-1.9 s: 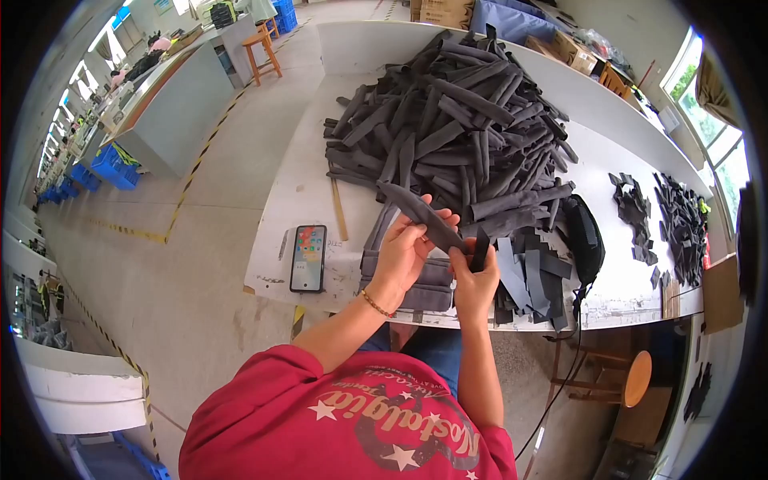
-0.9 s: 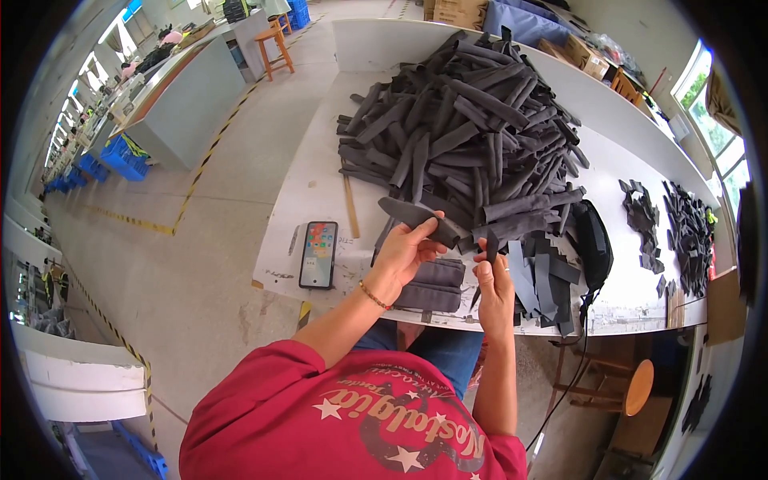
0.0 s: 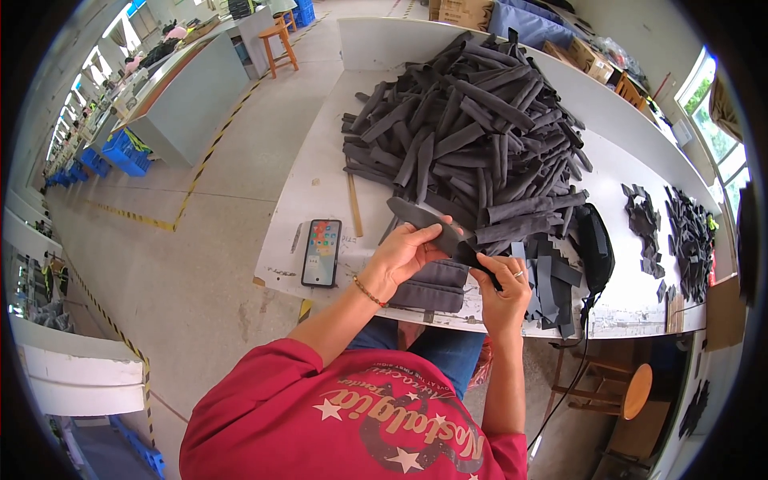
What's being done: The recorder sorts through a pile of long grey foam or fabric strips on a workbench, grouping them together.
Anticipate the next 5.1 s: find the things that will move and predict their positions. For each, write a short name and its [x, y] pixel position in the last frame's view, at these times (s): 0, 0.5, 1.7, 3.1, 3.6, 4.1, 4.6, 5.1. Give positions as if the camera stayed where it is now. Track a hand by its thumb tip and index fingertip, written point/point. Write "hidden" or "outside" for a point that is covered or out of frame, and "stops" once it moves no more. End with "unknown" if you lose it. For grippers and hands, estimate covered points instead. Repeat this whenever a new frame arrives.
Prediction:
grey fabric sleeve: [430, 224] [423, 220] [386, 212] [397, 229] [412, 240] [409, 264] [427, 266] [427, 266]
grey fabric sleeve: [391, 228] [391, 228] [391, 228] [391, 228] [391, 228] [391, 228] [395, 227] [386, 193]
flat dark insert strip: [481, 265] [477, 263] [459, 268] hidden hidden hidden hidden hidden
left hand: [435, 222]/[449, 219] [448, 231]/[457, 217] [428, 207]/[448, 205] [422, 222]/[447, 214] [417, 227]/[436, 220] [385, 247]/[383, 241] [395, 208]/[389, 212] [384, 188]/[385, 193]
right hand: [475, 273]/[483, 257] [474, 268]/[480, 248] [453, 282]/[461, 275] [470, 269]/[470, 266] [467, 275]/[476, 276] [464, 263]/[467, 265] [516, 286]/[525, 280] [517, 285]/[525, 280]

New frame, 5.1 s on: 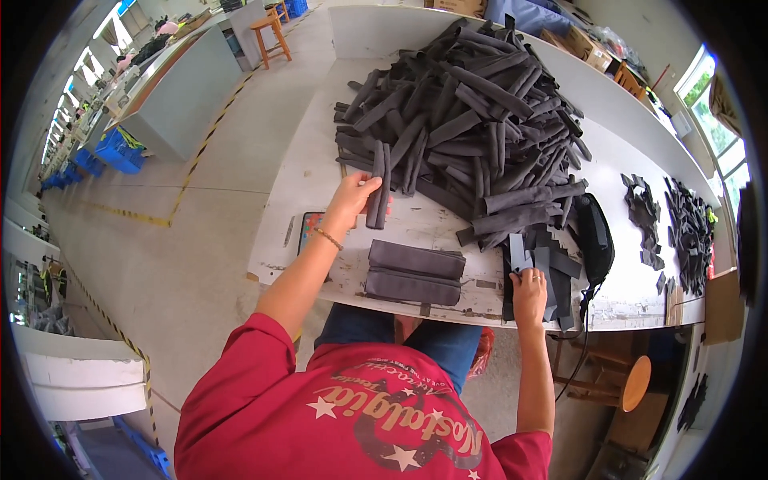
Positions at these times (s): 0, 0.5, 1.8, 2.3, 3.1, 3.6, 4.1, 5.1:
grey fabric sleeve: [379, 185] [394, 186] [409, 208] [405, 217] [396, 226] [388, 229] [390, 234] [392, 237]
flat dark insert strip: [518, 254] [518, 252] [466, 261] [448, 269] [450, 274] hidden hidden hidden
left hand: [378, 179]/[379, 183] [402, 193]/[402, 186] [433, 218]/[434, 200] [448, 232]/[457, 234] [426, 223]/[440, 220] [416, 231]/[439, 235] [403, 212]/[417, 213] [400, 213]/[417, 214]
right hand: [515, 277]/[524, 272] [514, 266]/[524, 267] [463, 263]/[471, 241] [440, 277]/[453, 266] [445, 285]/[452, 277] [438, 283]/[444, 281] [432, 283]/[440, 282] [431, 284]/[438, 283]

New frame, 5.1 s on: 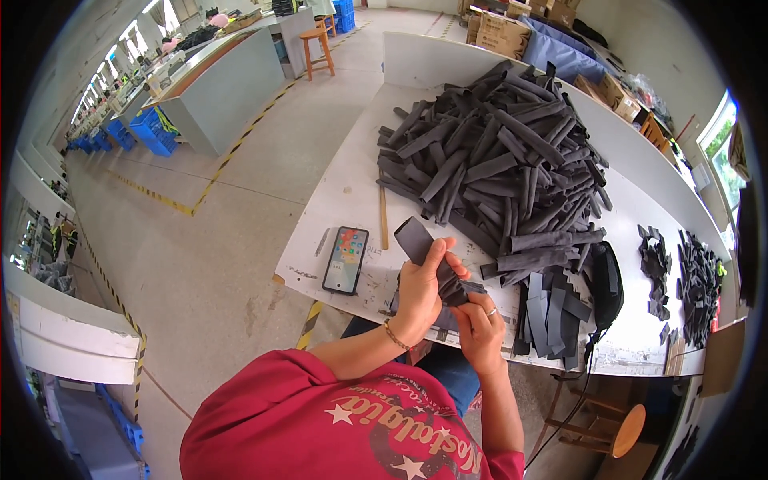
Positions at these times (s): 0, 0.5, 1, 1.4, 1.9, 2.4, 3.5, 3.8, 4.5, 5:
grey fabric sleeve: [431, 260] [432, 253] [441, 271] [430, 309] [440, 313] stops
grey fabric sleeve: [443, 175] [443, 175] [443, 175] [443, 175] [443, 175] [434, 167] [438, 220] [442, 225] [449, 229] [444, 247]
flat dark insert strip: hidden [537, 313] [537, 313] [537, 313] [537, 297] [539, 300] [498, 292] [495, 287] [497, 283] [472, 298]
left hand: [439, 240]/[452, 243] [413, 219]/[434, 217] [410, 234]/[425, 236] [407, 292]/[405, 286] [424, 173]/[420, 171] [426, 166]/[429, 168] [451, 222]/[455, 224] [451, 226]/[461, 232] [473, 252]/[474, 240] [474, 259]/[486, 263]
right hand: [456, 309]/[463, 309] [482, 291]/[484, 295] [482, 288]/[482, 292] [464, 313]/[473, 314] [537, 317]/[545, 315] [529, 325]/[534, 321] [480, 307]/[495, 282] [481, 299]/[496, 279] [482, 287]/[500, 267] [459, 295]/[475, 282]

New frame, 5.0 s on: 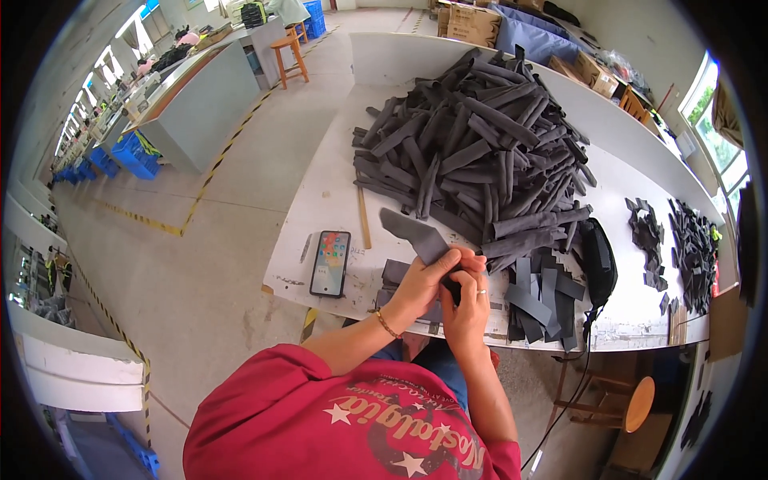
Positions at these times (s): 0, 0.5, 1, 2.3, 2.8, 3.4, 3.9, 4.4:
grey fabric sleeve: [424, 240] [411, 228] [419, 226] [416, 242] [425, 260] [440, 282] stops
flat dark insert strip: [528, 305] [528, 305] [528, 305] [528, 305] [528, 305] [528, 305] [521, 294] [550, 284]
left hand: [455, 249]/[468, 252] [449, 245]/[465, 249] [442, 229]/[463, 227] [432, 232]/[460, 228] [391, 226]/[403, 227] [400, 226]/[397, 222] [430, 186]/[420, 183] [409, 179]/[418, 194]
right hand: [446, 287]/[459, 273] [450, 295]/[459, 285] [463, 294]/[471, 291] [463, 283]/[471, 282] [478, 272]/[476, 276] [480, 287]/[487, 284] [519, 316]/[528, 304] [548, 288]/[552, 279]

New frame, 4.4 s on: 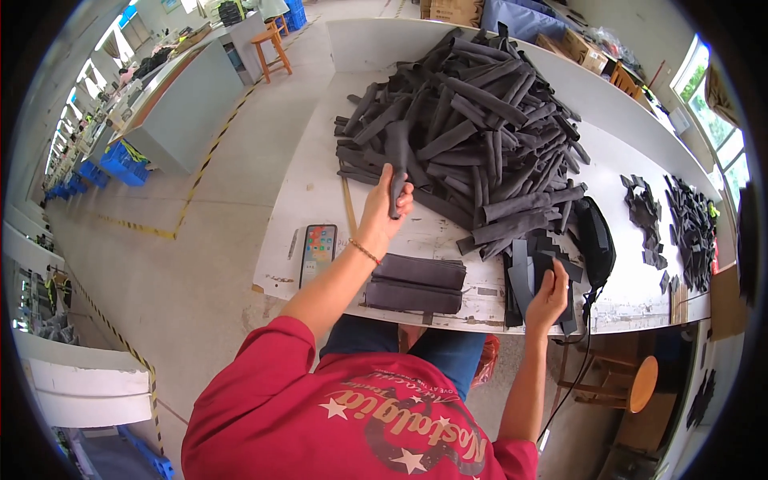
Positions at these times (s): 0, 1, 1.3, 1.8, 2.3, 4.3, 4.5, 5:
grey fabric sleeve: [397, 166] [407, 203] [419, 222] [416, 222] [419, 227] [382, 228] [380, 217] [379, 227]
flat dark insert strip: [542, 270] [457, 271] [485, 256] [472, 276] [462, 263] [427, 278] [432, 271] [442, 279]
left hand: [388, 166]/[400, 181] [440, 226]/[450, 227] [427, 220]/[437, 215] [423, 216]/[431, 213] [432, 226]/[441, 220] [431, 226]/[453, 237] [437, 232]/[455, 245] [413, 211]/[433, 216]
right hand: [542, 271]/[546, 261] [468, 273]/[470, 247] [480, 267]/[494, 242] [465, 287]/[478, 259] [473, 275]/[477, 256] [438, 278]/[445, 265] [438, 283]/[442, 279] [442, 291]/[451, 285]

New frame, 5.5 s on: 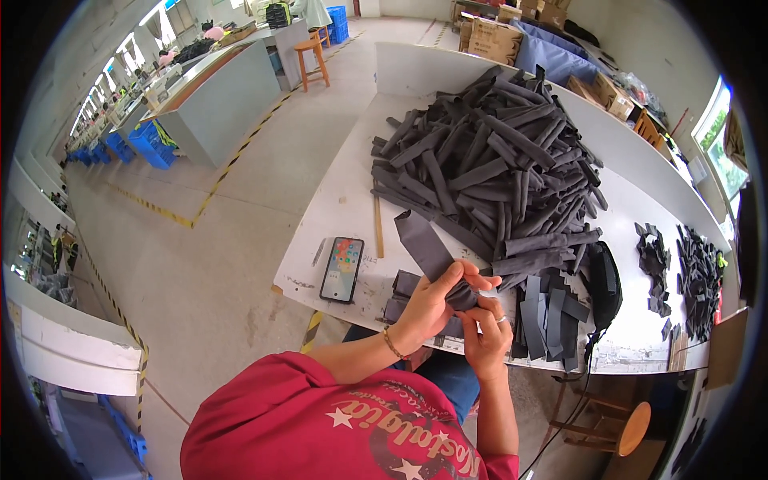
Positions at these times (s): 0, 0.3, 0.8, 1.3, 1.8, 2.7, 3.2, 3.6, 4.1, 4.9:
grey fabric sleeve: [433, 257] [436, 258] [428, 249] [447, 276] [451, 260] [459, 328] [463, 325] [466, 322] [468, 319] [466, 314]
left hand: [453, 263]/[471, 272] [455, 266]/[474, 275] [440, 243]/[467, 243] [412, 240]/[422, 239] [426, 249]/[431, 254] [464, 292]/[458, 296] [464, 299]/[464, 306] [468, 308]/[464, 318] [468, 298]/[468, 311] [426, 313]/[434, 310]
right hand: [462, 313]/[470, 312] [460, 312]/[468, 311] [477, 296]/[478, 296] [485, 299]/[494, 301] [479, 303]/[486, 300] [484, 304]/[478, 302] [492, 301]/[485, 301] [499, 300]/[492, 300] [503, 300]/[496, 303] [505, 308]/[500, 312]

